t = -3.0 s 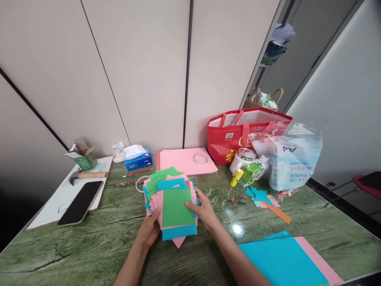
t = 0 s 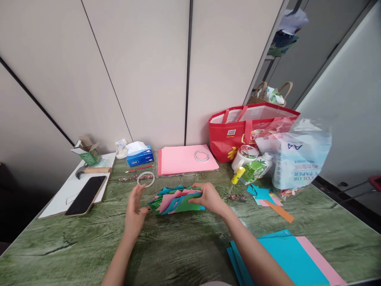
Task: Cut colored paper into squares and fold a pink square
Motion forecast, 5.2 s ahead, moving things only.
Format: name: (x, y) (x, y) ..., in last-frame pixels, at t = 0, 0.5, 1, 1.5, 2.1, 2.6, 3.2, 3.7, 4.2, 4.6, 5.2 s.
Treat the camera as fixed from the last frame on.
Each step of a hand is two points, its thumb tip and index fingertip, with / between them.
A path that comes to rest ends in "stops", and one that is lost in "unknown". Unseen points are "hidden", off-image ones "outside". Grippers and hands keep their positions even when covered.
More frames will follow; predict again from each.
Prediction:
stack of colored paper squares: (177, 201) (174, 210) (173, 208) (177, 203) (174, 202) (174, 203) (175, 203) (174, 204) (176, 202) (171, 200) (170, 203)
left hand: (150, 206)/(143, 186) (169, 227)/(151, 190) (168, 214)/(163, 207) (171, 216)/(167, 202) (169, 215)/(163, 206) unknown
right hand: (188, 200)/(189, 194) (189, 215)/(186, 194) (186, 211)/(187, 192) (187, 207)/(193, 185) (186, 203)/(194, 186) (196, 193)/(197, 183) (195, 183)/(192, 183) (190, 184)/(186, 182) (194, 183)/(189, 184) (199, 184)/(192, 182) (198, 188)/(193, 184)

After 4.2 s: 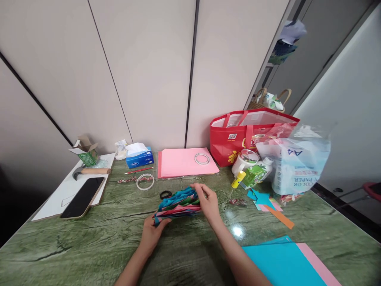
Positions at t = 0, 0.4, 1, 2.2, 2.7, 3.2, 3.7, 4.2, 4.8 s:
stack of colored paper squares: (177, 206) (172, 204) (171, 206) (176, 206) (171, 210) (178, 206) (166, 207) (170, 215) (168, 209)
left hand: (170, 218)/(170, 219) (166, 215)/(165, 215) (168, 217)/(166, 214) (169, 219)/(168, 213) (170, 220)/(169, 215) (170, 219)/(170, 215) (162, 214)/(158, 208) (161, 217)/(144, 194) (149, 194)/(153, 191)
right hand: (196, 186)/(191, 188) (200, 188)/(193, 186) (199, 192)/(194, 187) (199, 189)/(196, 192) (182, 193)/(175, 193) (194, 187)/(188, 187) (183, 216)/(184, 188) (179, 224)/(178, 212) (177, 213)/(177, 209)

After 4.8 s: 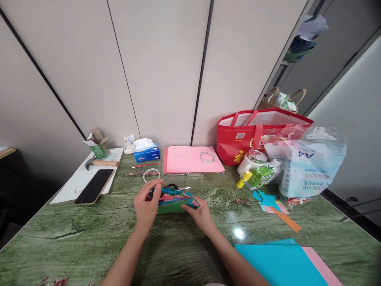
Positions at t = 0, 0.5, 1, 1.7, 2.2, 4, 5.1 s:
stack of colored paper squares: (174, 201) (179, 215) (180, 217) (178, 198) (178, 199) (178, 199) (174, 203)
left hand: (157, 186)/(160, 183) (162, 200)/(158, 190) (174, 214)/(168, 193) (173, 209)/(168, 196) (174, 211)/(170, 203) unknown
right hand: (182, 206)/(181, 203) (191, 214)/(196, 196) (186, 212)/(189, 202) (190, 198)/(197, 184) (194, 186)/(193, 181) (195, 182)/(198, 177) (177, 205)/(172, 191)

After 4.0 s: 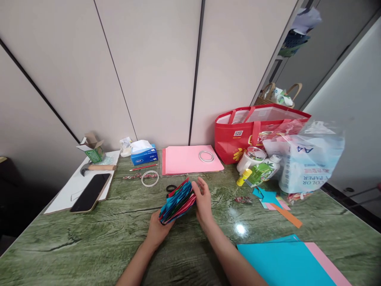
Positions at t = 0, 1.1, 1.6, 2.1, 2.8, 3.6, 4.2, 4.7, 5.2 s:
stack of colored paper squares: (178, 202) (173, 206) (174, 207) (172, 206) (172, 208) (169, 205) (170, 206) (172, 206) (167, 207)
right hand: (194, 183)/(197, 178) (177, 209)/(171, 194) (173, 217)/(174, 193) (175, 212)/(174, 193) (172, 214)/(169, 196) (173, 208)/(171, 187) (172, 216)/(167, 198) (177, 229)/(167, 192) (180, 206)/(177, 197)

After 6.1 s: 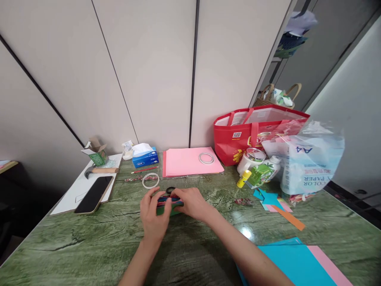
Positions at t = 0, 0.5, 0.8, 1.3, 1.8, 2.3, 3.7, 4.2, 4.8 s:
stack of colored paper squares: (171, 207) (170, 204) (172, 202) (172, 203) (170, 206) (169, 204) (171, 203) (172, 202) (175, 200)
left hand: (167, 199)/(166, 193) (159, 195)/(160, 194) (167, 190)/(163, 188) (156, 190)/(160, 188) (161, 188)/(159, 188) (152, 186)/(155, 188) (154, 191)/(153, 185) (165, 185)/(162, 184) (164, 185)/(159, 179)
right hand: (176, 208)/(172, 197) (177, 208)/(173, 195) (177, 201)/(171, 187) (183, 204)/(181, 195) (180, 205)/(174, 196) (182, 201)/(180, 191) (181, 209)/(182, 202) (182, 207)/(176, 195) (186, 205)/(185, 192)

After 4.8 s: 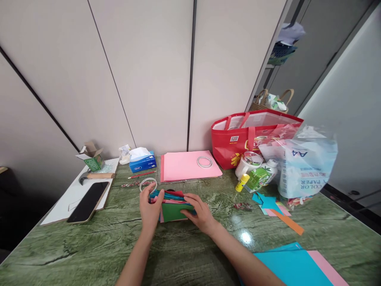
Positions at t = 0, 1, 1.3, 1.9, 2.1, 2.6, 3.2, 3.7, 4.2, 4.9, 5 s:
stack of colored paper squares: (174, 207) (177, 208) (179, 208) (179, 205) (178, 207) (178, 208) (178, 211) (181, 213) (178, 214) (175, 211) (175, 210)
left hand: (162, 191)/(158, 185) (160, 190)/(160, 189) (158, 191)/(162, 190) (159, 191)/(161, 189) (158, 192)/(163, 190) (158, 193)/(163, 191) (158, 196)/(159, 190) (181, 198)/(185, 203) (170, 196)/(173, 200) (160, 192)/(162, 193) (157, 191)/(158, 193)
right hand: (185, 212)/(185, 198) (190, 212)/(189, 201) (188, 211)/(194, 198) (191, 211)/(193, 202) (188, 210)/(193, 198) (190, 210)/(192, 196) (189, 213)/(191, 202) (188, 213)/(185, 202) stops

